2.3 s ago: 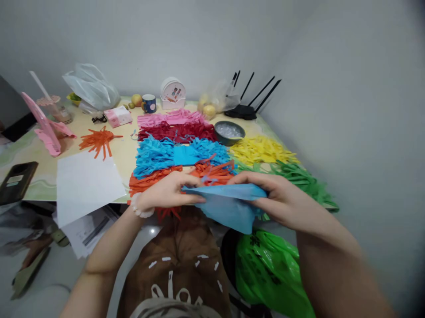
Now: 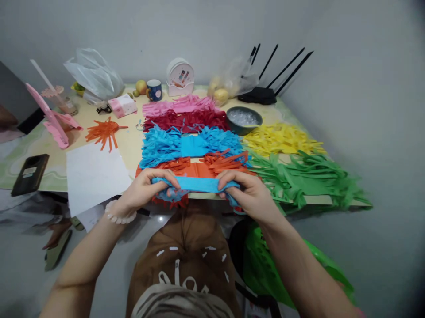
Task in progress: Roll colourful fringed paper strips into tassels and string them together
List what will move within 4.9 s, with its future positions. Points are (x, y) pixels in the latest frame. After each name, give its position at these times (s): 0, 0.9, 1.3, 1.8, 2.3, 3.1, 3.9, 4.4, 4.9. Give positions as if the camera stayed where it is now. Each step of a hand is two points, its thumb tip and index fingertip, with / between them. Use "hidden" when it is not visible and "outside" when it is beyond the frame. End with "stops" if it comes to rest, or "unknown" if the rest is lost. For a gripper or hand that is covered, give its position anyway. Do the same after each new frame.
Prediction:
blue fringed paper sheet: (198, 185) (197, 186) (196, 185) (195, 185) (194, 186) (209, 205) (209, 197) (200, 194) (193, 191)
left hand: (174, 186)/(177, 190) (181, 186)/(176, 186) (177, 187)/(180, 192) (178, 186)/(175, 188) (177, 190)/(180, 189) (186, 201)/(190, 205) (200, 204)/(212, 198) unknown
right hand: (222, 188)/(220, 190) (214, 185)/(216, 186) (216, 186)/(211, 188) (211, 187)/(210, 187) (209, 187)/(209, 188) (215, 213)/(200, 205) (207, 206)/(206, 207) (250, 111)/(248, 115) (238, 113)/(236, 113)

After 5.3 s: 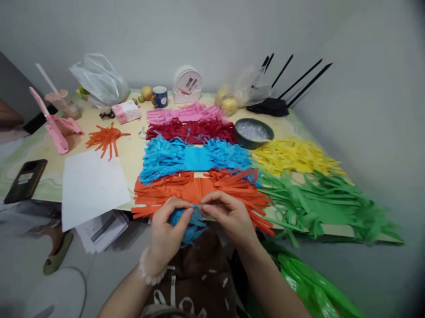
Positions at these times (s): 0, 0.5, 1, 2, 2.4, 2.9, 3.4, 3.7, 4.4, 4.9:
blue fringed paper sheet: (191, 221) (177, 240) (181, 253) (50, 206) (86, 150) (99, 145) stops
left hand: (190, 208)/(192, 210) (181, 231)/(183, 233) (185, 230)/(185, 227) (51, 180)/(49, 180) (111, 139)/(112, 139) (169, 133)/(171, 135) (196, 139)/(193, 137) (197, 137)/(195, 134) (194, 134)/(191, 133) (191, 122)/(191, 121)
right hand: (201, 207)/(202, 204) (186, 230)/(188, 225) (188, 229)/(188, 225) (198, 214)/(192, 205) (199, 168)/(197, 171) (204, 141)/(202, 141) (207, 135)/(206, 136) (207, 134)/(206, 135) (206, 127)/(204, 127) (187, 141)/(189, 138)

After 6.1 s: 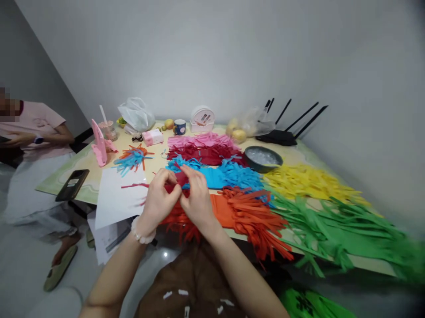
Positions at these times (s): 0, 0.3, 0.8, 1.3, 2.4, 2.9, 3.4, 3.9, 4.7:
dark red fringed paper sheet: (179, 181) (191, 186) (208, 192) (219, 188) (228, 209) (223, 216) (231, 214) (221, 207) (216, 202)
left hand: (175, 185)/(175, 187) (178, 193)/(179, 194) (194, 195)/(194, 198) (198, 198)/(201, 178) (216, 204)/(215, 197) (199, 214)/(198, 220) (221, 221)/(206, 220) (217, 211)/(199, 211) (211, 204)/(201, 200)
right hand: (181, 188)/(177, 168) (200, 191)/(189, 185) (225, 200)/(219, 196) (244, 199)/(247, 207) (251, 210)/(249, 212) (258, 223)/(256, 233) (269, 225)/(259, 239) (247, 216)/(232, 191) (237, 206)/(241, 211)

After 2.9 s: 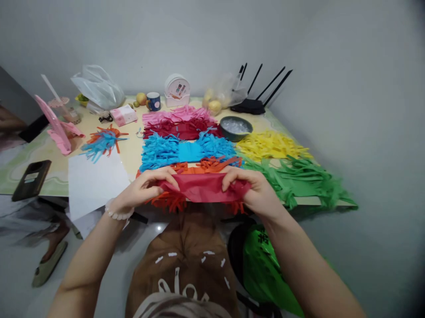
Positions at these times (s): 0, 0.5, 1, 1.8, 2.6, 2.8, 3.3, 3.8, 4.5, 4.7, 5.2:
dark red fringed paper sheet: (201, 187) (207, 185) (199, 181) (194, 174) (190, 181) (194, 183) (192, 184) (193, 181) (191, 181) (191, 179) (189, 182)
left hand: (172, 187)/(173, 193) (193, 189)/(181, 192) (189, 181)/(173, 185) (182, 175)/(174, 174) (170, 186)/(180, 176) (167, 189)/(186, 180) (170, 190)/(174, 199) (178, 186)/(178, 174) (176, 180)/(180, 179) (172, 180)/(175, 181) (176, 182)/(170, 182)
right hand: (226, 185)/(224, 194) (234, 185)/(226, 198) (215, 180)/(202, 160) (207, 173)/(212, 177) (214, 183)/(210, 185) (218, 183)/(214, 188) (222, 186)/(213, 195) (207, 181)/(203, 172) (206, 181)/(202, 180) (206, 182)/(201, 181) (207, 185)/(202, 187)

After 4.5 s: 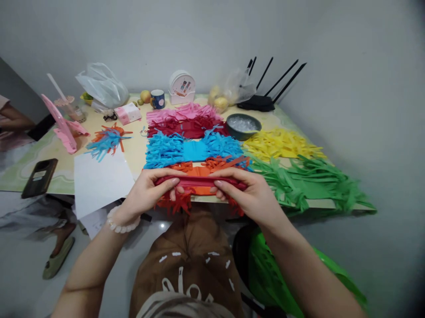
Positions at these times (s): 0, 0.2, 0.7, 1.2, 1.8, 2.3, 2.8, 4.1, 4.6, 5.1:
dark red fringed paper sheet: (197, 182) (197, 180) (195, 184) (196, 181) (197, 185) (194, 180) (190, 183) (192, 181) (199, 188) (205, 193)
left hand: (181, 181)/(185, 180) (177, 181)/(181, 182) (181, 183)/(175, 183) (179, 184)/(186, 181) (189, 187)/(187, 192) (183, 183)/(190, 179) (174, 188)/(180, 195) (192, 188)/(199, 180) unknown
right hand: (213, 183)/(209, 182) (213, 183)/(208, 183) (214, 186)/(208, 189) (210, 183)/(203, 180) (207, 185)/(202, 186) (208, 184)/(200, 180) (210, 187)/(200, 189) (193, 185)/(188, 185) (239, 118)/(240, 121) (239, 116)/(238, 117)

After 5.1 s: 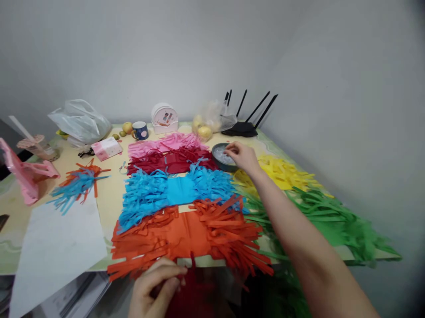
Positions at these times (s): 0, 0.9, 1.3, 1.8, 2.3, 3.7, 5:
dark red fringed paper sheet: (189, 287) outside outside outside (141, 317) (60, 199) (81, 189)
left hand: (176, 276)/(185, 277) (153, 298)/(156, 300) (154, 288)/(153, 290) (152, 285)/(155, 280) (159, 294)/(158, 277) (94, 185)/(97, 184) (174, 153)/(173, 154)
right hand: (224, 153)/(224, 153) (153, 305)/(158, 293) (153, 295)/(156, 288) (159, 279)/(162, 274) (158, 283)/(161, 279) (169, 268)/(165, 267) (182, 147)/(179, 148)

